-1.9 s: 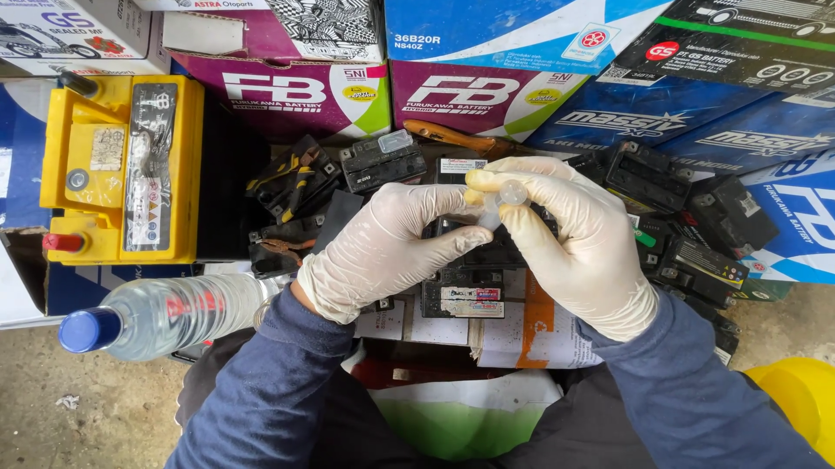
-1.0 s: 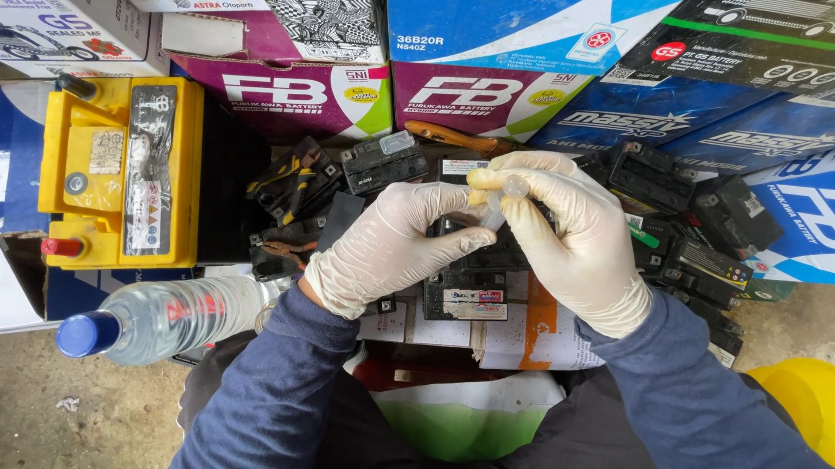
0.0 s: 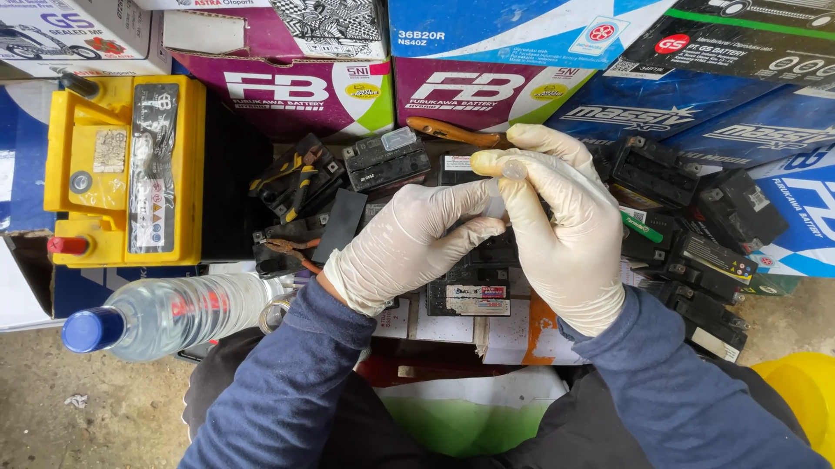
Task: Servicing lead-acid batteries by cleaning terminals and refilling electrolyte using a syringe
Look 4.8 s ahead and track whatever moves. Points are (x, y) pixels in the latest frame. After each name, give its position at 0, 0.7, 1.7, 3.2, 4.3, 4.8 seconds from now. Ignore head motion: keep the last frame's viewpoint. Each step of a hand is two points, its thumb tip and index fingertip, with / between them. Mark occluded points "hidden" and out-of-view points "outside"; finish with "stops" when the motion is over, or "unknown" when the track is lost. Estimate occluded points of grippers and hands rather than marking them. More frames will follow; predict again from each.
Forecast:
left hand: (502, 228)/(515, 201) (499, 228)/(515, 195) (497, 230)/(509, 212) (499, 181)/(489, 217) (503, 186)/(540, 174) (504, 188)/(536, 170)
right hand: (512, 170)/(487, 160) (510, 167)/(488, 155) (512, 162)/(494, 151) (515, 163)/(492, 156) (521, 148)/(495, 140) (519, 155)/(492, 145)

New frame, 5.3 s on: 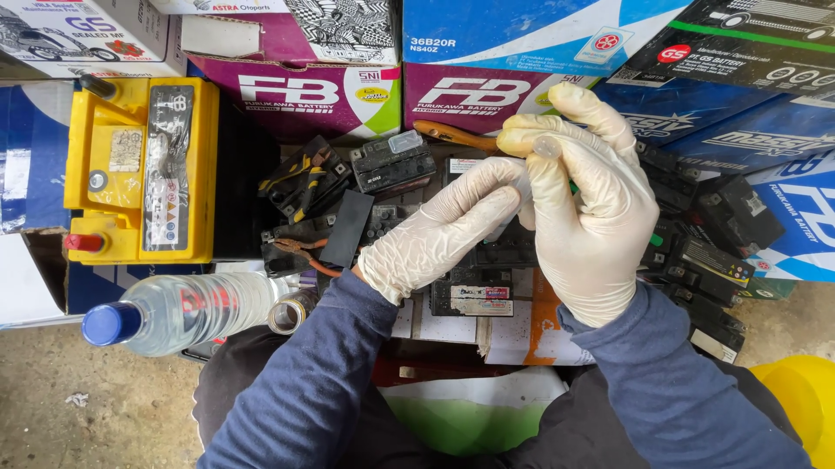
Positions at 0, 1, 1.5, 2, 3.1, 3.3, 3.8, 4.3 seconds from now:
clear plastic syringe with needle: (522, 190) (538, 179) (543, 184) (547, 185) (453, 346) (411, 382) (374, 403) (364, 402)
left hand: (517, 195)/(530, 214) (521, 202)/(554, 193) (524, 200)/(559, 190) (529, 201)/(552, 197) (364, 336)/(399, 290) (348, 346)/(381, 327) (338, 346)/(364, 342) (329, 345)/(353, 347)
right hand: (544, 146)/(515, 136) (576, 120)/(544, 104) (587, 119)/(553, 111) (557, 163)/(546, 120) (529, 393)/(527, 349) outside/(428, 358) outside/(355, 376) outside/(345, 381)

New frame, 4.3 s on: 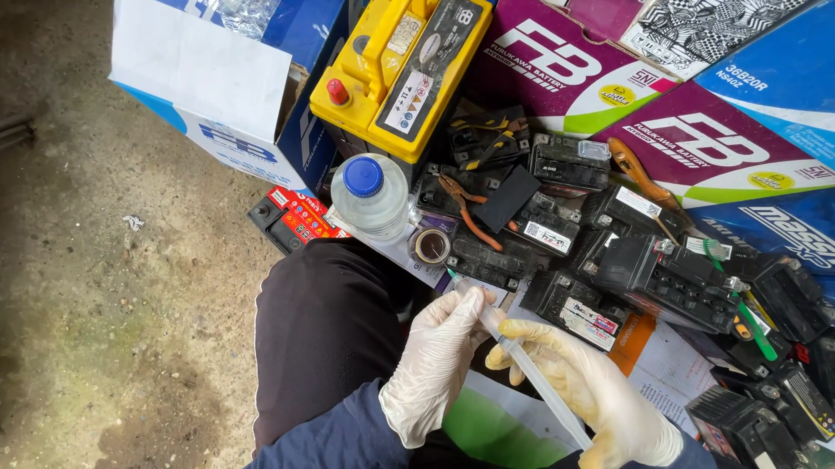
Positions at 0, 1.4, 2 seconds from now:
clear plastic syringe with needle: (518, 354) (503, 314) (498, 303)
left hand: (476, 290)/(493, 303) (458, 267)/(482, 277) (459, 262)/(483, 273)
right hand: (602, 465)/(501, 328) (553, 354)/(492, 288) (539, 331)/(493, 284)

